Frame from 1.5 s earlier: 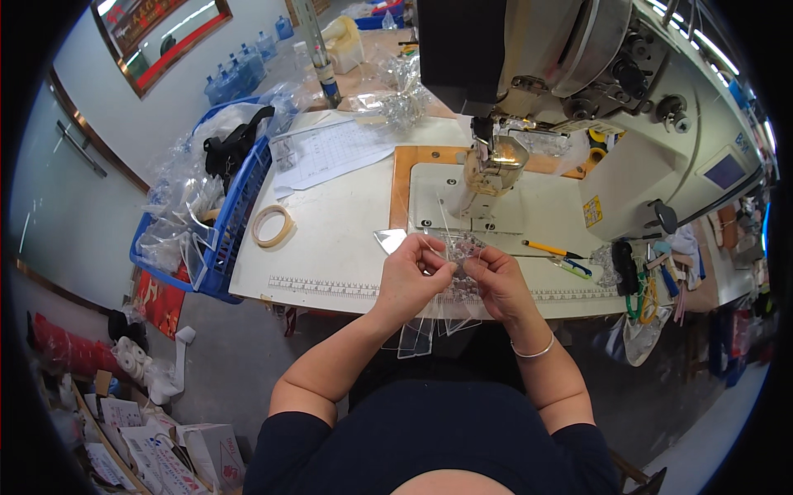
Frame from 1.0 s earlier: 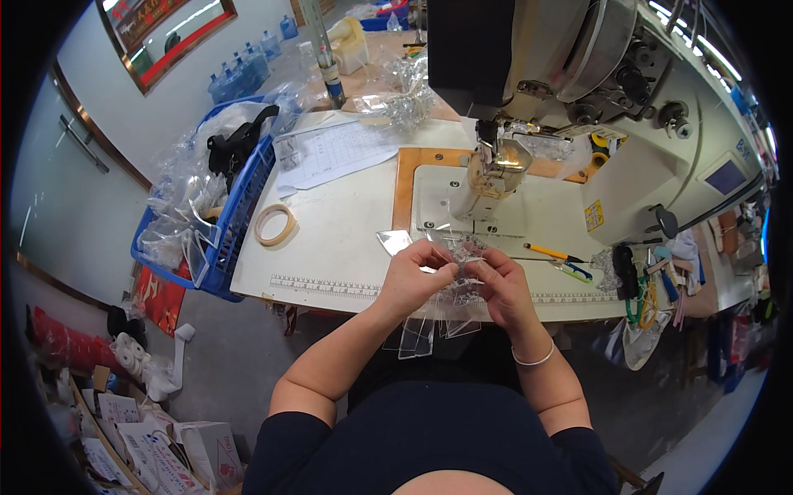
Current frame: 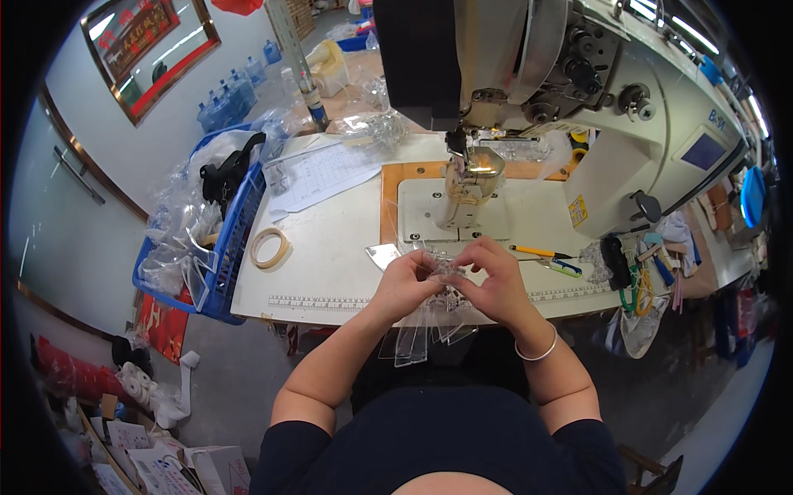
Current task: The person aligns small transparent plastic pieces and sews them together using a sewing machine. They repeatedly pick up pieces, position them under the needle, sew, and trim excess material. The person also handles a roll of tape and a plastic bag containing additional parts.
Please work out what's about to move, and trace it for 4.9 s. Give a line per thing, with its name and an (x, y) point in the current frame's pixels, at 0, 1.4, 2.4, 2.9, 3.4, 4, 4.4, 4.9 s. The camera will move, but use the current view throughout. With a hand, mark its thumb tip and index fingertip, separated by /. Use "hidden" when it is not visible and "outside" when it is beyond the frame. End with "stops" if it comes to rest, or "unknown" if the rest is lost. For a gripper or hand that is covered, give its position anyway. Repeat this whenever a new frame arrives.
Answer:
clear plastic strap piece with sparkly ornament: (446, 272) (477, 260) (486, 170) (468, 149) (466, 139) (465, 141) (464, 144) (370, 114)
left hand: (447, 279)/(441, 272) (475, 282)/(478, 251) (476, 178)/(470, 170) (454, 137)/(454, 139) (455, 125)/(465, 116) (450, 127)/(458, 120) (448, 134)/(458, 119) (371, 121)/(367, 119)
right hand: (452, 279)/(459, 263) (491, 262)/(491, 251) (509, 178)/(523, 170) (493, 144)/(500, 144) (491, 128)/(493, 133) (490, 128)/(492, 133) (490, 129)/(493, 134) (546, 230)/(550, 217)

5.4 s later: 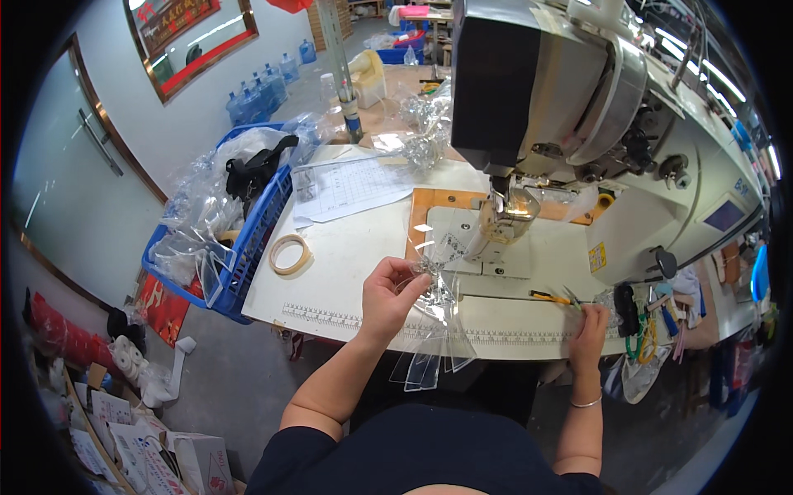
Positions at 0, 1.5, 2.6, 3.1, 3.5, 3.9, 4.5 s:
clear plastic strap piece with sparkly ornament: (435, 275) (469, 324) (460, 323) (462, 322) (464, 320) (464, 320) (440, 295)
green and blue thread snips: (575, 302) (504, 330) (483, 329) (490, 325) (490, 329) (492, 327) (493, 302)
left hand: (426, 279)/(416, 269) (453, 328)/(454, 335) (448, 331)/(450, 330) (451, 327)/(453, 328) (451, 327)/(451, 327) (449, 326)/(452, 325) (435, 319)/(433, 292)
right hand: (580, 317)/(582, 308) (519, 341)/(517, 322) (498, 334)/(492, 321) (504, 331)/(500, 317) (500, 335)/(497, 321) (501, 331)/(495, 320) (477, 306)/(468, 306)

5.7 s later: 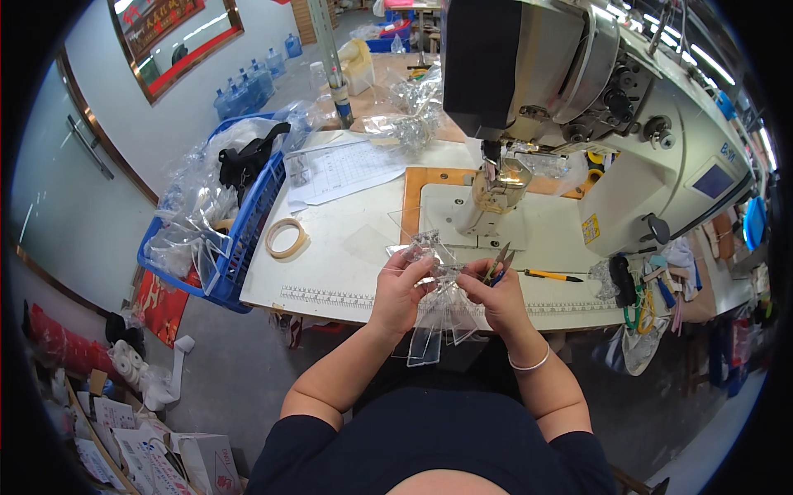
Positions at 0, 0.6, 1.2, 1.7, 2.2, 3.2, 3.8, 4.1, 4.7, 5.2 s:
clear plastic strap piece with sparkly ornament: (436, 257) (438, 256) (439, 251) (448, 242) (471, 233) (497, 279) (492, 274) (485, 278) (483, 276) (504, 278)
green and blue thread snips: (498, 265) (505, 265) (492, 258) (498, 243) (532, 212) (565, 284) (548, 279) (541, 272) (531, 274) (540, 269)
left hand: (424, 256)/(427, 247) (435, 259)/(428, 242) (439, 257)/(432, 239) (450, 254)/(447, 233) (477, 241)/(467, 218) (509, 287)/(484, 271) (492, 288)/(493, 272) (486, 278)/(485, 275) (479, 278)/(480, 275) (494, 281)/(490, 282)
right hand: (460, 279)/(465, 275) (469, 274)/(468, 269) (462, 271)/(466, 264) (475, 255)/(480, 252) (532, 217)/(519, 214) (540, 284)/(526, 240) (505, 273)/(513, 251) (505, 264)/(510, 253) (505, 262)/(514, 249) (516, 273)/(520, 265)

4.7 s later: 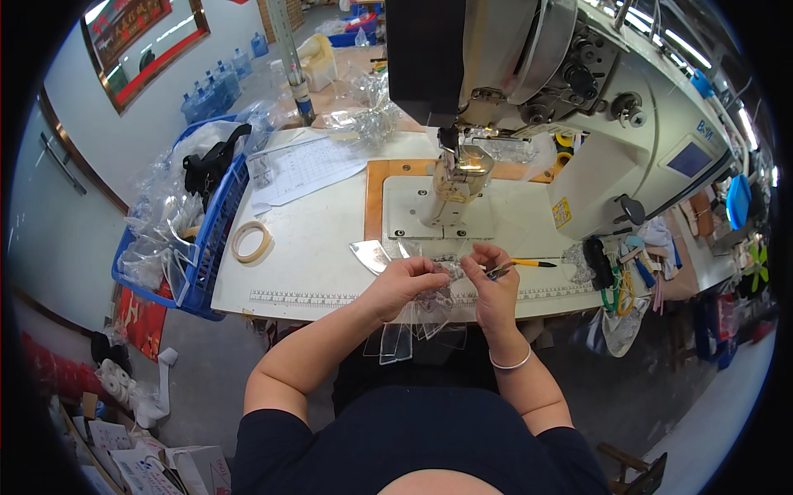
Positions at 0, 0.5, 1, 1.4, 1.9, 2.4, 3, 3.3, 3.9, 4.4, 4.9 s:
clear plastic strap piece with sparkly ornament: (446, 275) (468, 276) (482, 250) (478, 223) (465, 216) (467, 225) (468, 155) (471, 145) (468, 147) (475, 149) (473, 145)
green and blue thread snips: (498, 270) (507, 265) (522, 249) (528, 220) (506, 213) (509, 223) (520, 162) (514, 145) (514, 146) (520, 149) (520, 150)
left hand: (443, 277)/(444, 274) (458, 279)/(454, 281) (477, 261)/(476, 252) (468, 236)/(471, 230) (452, 223)/(460, 221) (458, 228)/(457, 222) (458, 147)/(456, 147) (459, 127)/(462, 121) (462, 117)/(470, 110) (469, 107)/(479, 102) (458, 129)/(467, 125)
right hand: (469, 259)/(479, 245) (481, 270)/(485, 261) (495, 240)/(498, 242) (500, 208)/(502, 212) (478, 205)/(484, 200) (473, 224)/(487, 198) (496, 148)/(496, 153) (495, 137)/(501, 138) (495, 137)/(501, 138) (501, 138)/(509, 143) (497, 140)/(504, 149)

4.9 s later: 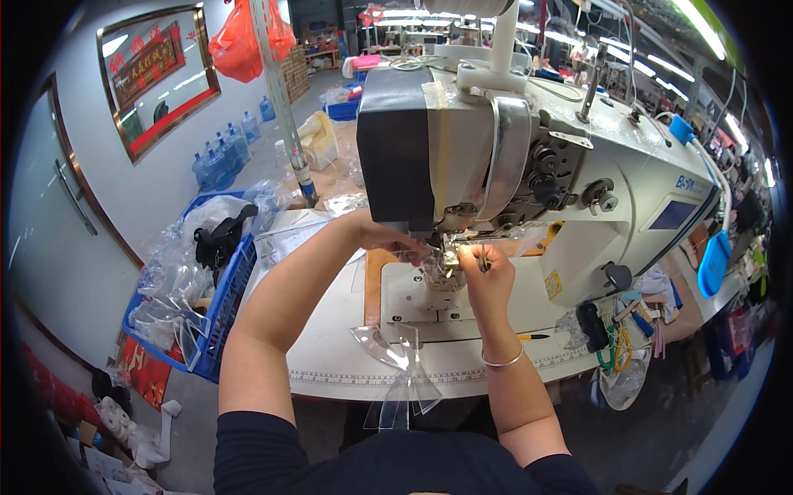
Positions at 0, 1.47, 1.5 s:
clear plastic strap piece with sparkly ornament: (440, 261) (413, 387) (412, 389)
green and blue thread snips: (483, 261) (456, 385) (455, 386)
left hand: (425, 250)/(435, 240) (393, 388)/(391, 389) (391, 385)/(389, 387)
right hand: (461, 255)/(468, 262) (435, 391)/(439, 378) (434, 391)/(438, 380)

